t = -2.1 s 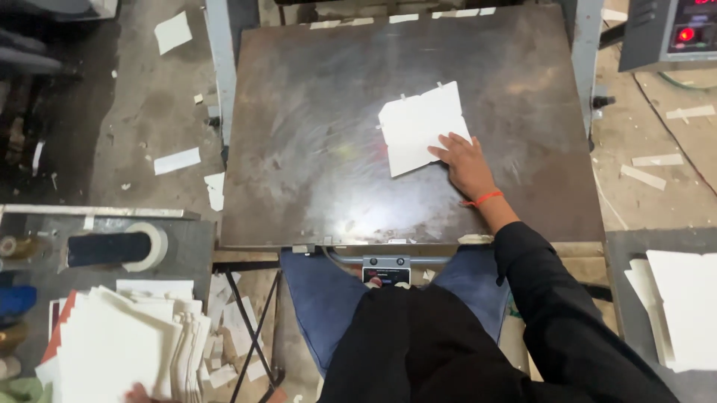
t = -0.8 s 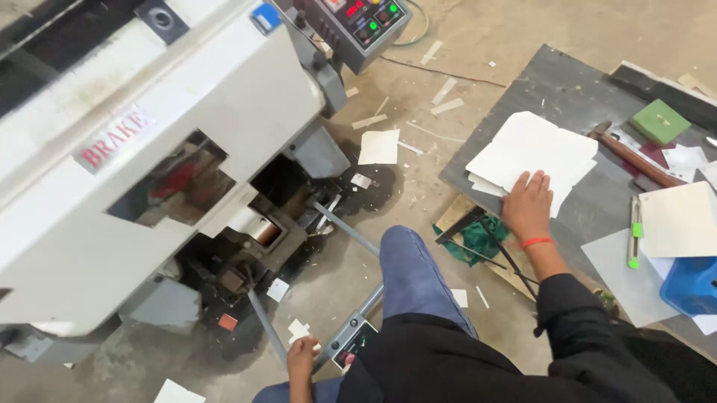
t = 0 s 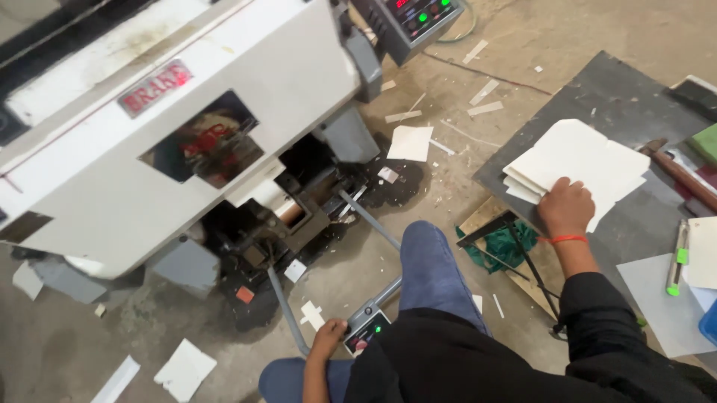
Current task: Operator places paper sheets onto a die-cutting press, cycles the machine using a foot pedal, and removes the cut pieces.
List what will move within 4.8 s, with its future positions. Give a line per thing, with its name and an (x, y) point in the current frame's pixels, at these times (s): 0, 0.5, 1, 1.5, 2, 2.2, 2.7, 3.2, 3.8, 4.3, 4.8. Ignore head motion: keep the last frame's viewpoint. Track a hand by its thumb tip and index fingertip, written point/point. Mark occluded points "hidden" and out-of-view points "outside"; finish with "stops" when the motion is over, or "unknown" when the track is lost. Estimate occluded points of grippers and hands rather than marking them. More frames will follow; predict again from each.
white paper sheet: (253, 148) (253, 148) (267, 226) outside outside outside stops
white paper sheet: (583, 168) (575, 143) (318, 182) (280, 187) (274, 192) (231, 153) hidden hidden hidden (294, 163) (262, 276)
white paper sheet: hidden (525, 184) (525, 184) (525, 184) (525, 184) (525, 184) (525, 184) (587, 169) (587, 165) (409, 119) (286, 189)
left hand: (346, 320)/(347, 322) (357, 305)/(353, 319) (352, 263)/(319, 232) outside outside (254, 402)/(244, 396) (289, 343)/(285, 348) (323, 319)/(323, 317) (314, 314)/(307, 318) (328, 219)/(325, 213) (309, 319)/(284, 300)
right hand: (550, 194)/(561, 193) (568, 180)/(561, 171) (346, 201)/(323, 194) (314, 196)/(290, 200) (296, 220)/(281, 192) (240, 198)/(227, 159) (472, 179)/(468, 171) (551, 206)/(582, 197) (557, 192)/(566, 194) (440, 164)/(426, 138) (325, 201)/(303, 200)

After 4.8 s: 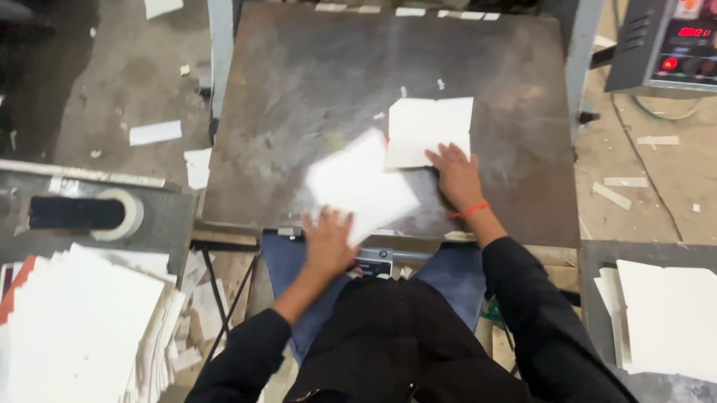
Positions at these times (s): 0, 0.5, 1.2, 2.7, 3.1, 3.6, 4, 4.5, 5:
white paper sheet: (361, 185) (95, 265) (61, 342) (54, 351) (54, 351) (54, 351) hidden hidden hidden
white paper sheet: (430, 132) (415, 127) (421, 17) (418, 33) (415, 131) (168, 251) (76, 347) (88, 331) (88, 331)
white paper sheet: (670, 319) (670, 319) (670, 319) (700, 259) (469, 129) (411, 127) (406, 129) (422, 99) hidden
white paper sheet: hidden hidden hidden (638, 302) (638, 302) (638, 302) (638, 302) (638, 302) (677, 314)
left hand: (356, 246)/(350, 215) (105, 348)/(109, 329) (183, 291)/(115, 279) (402, 238)/(390, 239) (430, 204)/(421, 163) (137, 302)/(132, 298) (137, 368)/(119, 370) (355, 260)/(352, 245) (365, 252)/(361, 251)
right hand: (446, 169)/(429, 152) (442, 156)/(420, 144) (397, 53)/(407, 19) (700, 293)/(705, 268) (476, 177)/(465, 150) (439, 161)/(420, 151) (421, 168)/(417, 148) (419, 112)/(425, 95) (621, 310)/(668, 331)

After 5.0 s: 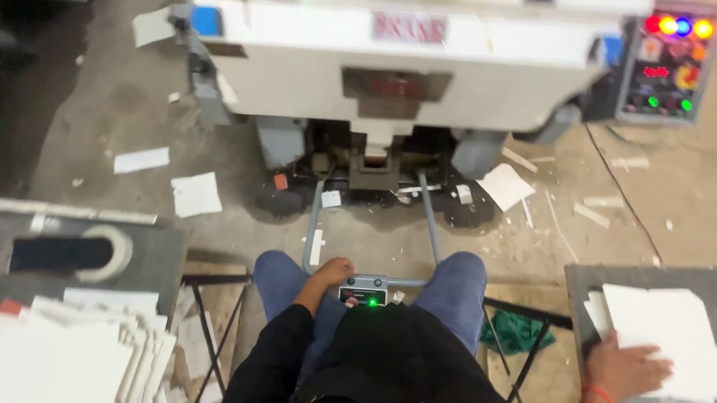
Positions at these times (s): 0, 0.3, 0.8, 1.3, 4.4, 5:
white paper sheet: (663, 336) (658, 337) (681, 342) (709, 260) hidden (55, 393)
white paper sheet: hidden hidden hidden (684, 357) hidden (633, 160)
left hand: (355, 272)/(352, 271) (350, 268)/(339, 276) (342, 258)/(337, 260) (420, 229)/(417, 224) (350, 278)/(340, 275) (401, 208)/(411, 206)
right hand: (608, 330)/(654, 351) (597, 347)/(620, 362) (626, 350)/(631, 354) (676, 316)/(683, 291) unknown

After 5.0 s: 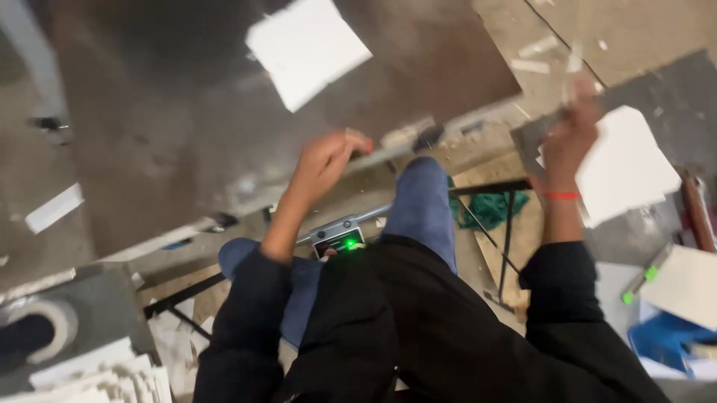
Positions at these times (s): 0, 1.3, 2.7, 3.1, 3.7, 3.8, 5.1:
white paper sheet: (580, 39) (351, 102) hidden hidden (363, 85) (363, 85) (22, 398)
white paper sheet: (622, 166) hidden hidden hidden (433, 87) (397, 90) (358, 69)
left hand: (350, 151)/(361, 147) (192, 327)/(190, 316) (340, 246)/(332, 244) (346, 236)/(347, 234) (377, 155)/(349, 120) (393, 193)/(369, 153) outside
right hand: (571, 114)/(568, 98) (362, 128)/(364, 102) unknown

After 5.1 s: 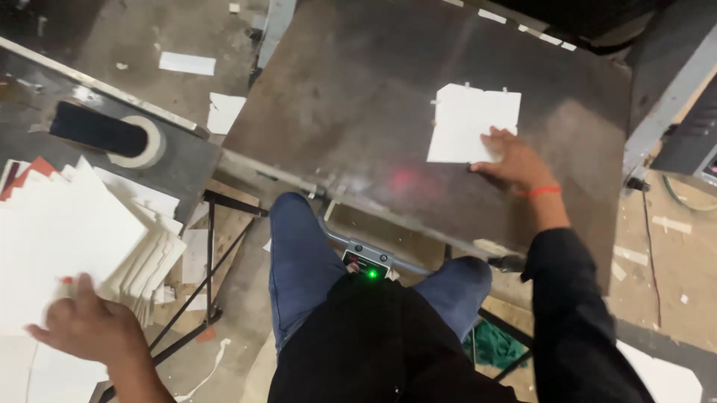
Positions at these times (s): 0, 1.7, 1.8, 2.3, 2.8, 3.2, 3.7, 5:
white paper sheet: (65, 246) (90, 260) (90, 260) (90, 260) (90, 260) hidden hidden hidden
white paper sheet: (474, 125) hidden (530, 34) (460, 150) (176, 188) (69, 257) (101, 254) (101, 254)
white paper sheet: (661, 378) (666, 399) (670, 390) (522, 166) (470, 142) (463, 141) (516, 104) hidden
white paper sheet: hidden hidden hidden (669, 402) (669, 402) (669, 402) (669, 402) outside
left hand: (94, 304)/(97, 287) (366, 238)/(376, 243) (386, 248)/(390, 255) (460, 231)/(464, 186) (149, 238)/(162, 223) (117, 302)/(101, 289) (354, 253)/(351, 245) (379, 268)/(372, 267)
right hand: (477, 161)/(485, 134) (602, 395)/(612, 398) (634, 394)/(642, 388) (520, 217)/(517, 189) (489, 180)/(471, 163) (463, 179)/(464, 154) (467, 111)/(485, 93) (624, 388)/(629, 397)

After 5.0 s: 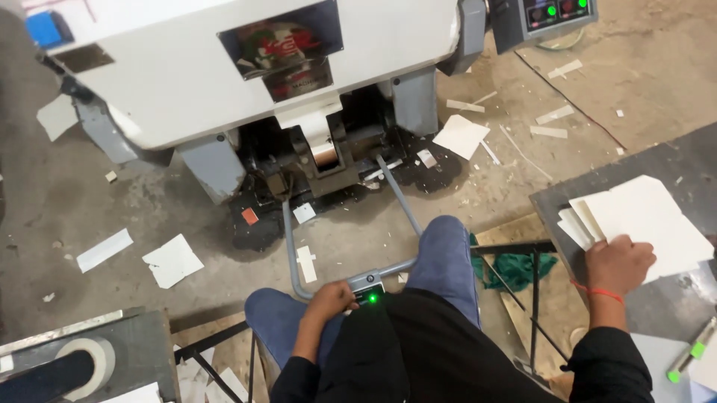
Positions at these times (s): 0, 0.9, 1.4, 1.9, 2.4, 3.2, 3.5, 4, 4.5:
white paper sheet: hidden (339, 206) (112, 370) outside outside stops
white paper sheet: (648, 227) (350, 155) (330, 145) (334, 156) (305, 81) stops
white paper sheet: hidden (603, 241) (603, 241) (603, 241) (603, 241) (636, 212) (643, 234) (653, 176) (360, 132)
left hand: (355, 301)/(350, 304) (378, 260)/(356, 223) outside outside (337, 279)/(330, 262) (338, 274)/(335, 274) (329, 270)/(320, 273) (359, 266)/(363, 249) (378, 244)/(351, 208)
right hand: (606, 246)/(616, 250) (386, 179)/(365, 165) (371, 162)/(348, 158) (352, 178)/(347, 161) (387, 147)/(368, 135) (616, 229)/(623, 241) (608, 255)/(614, 257) (656, 220)/(649, 206) (386, 180)/(364, 165)

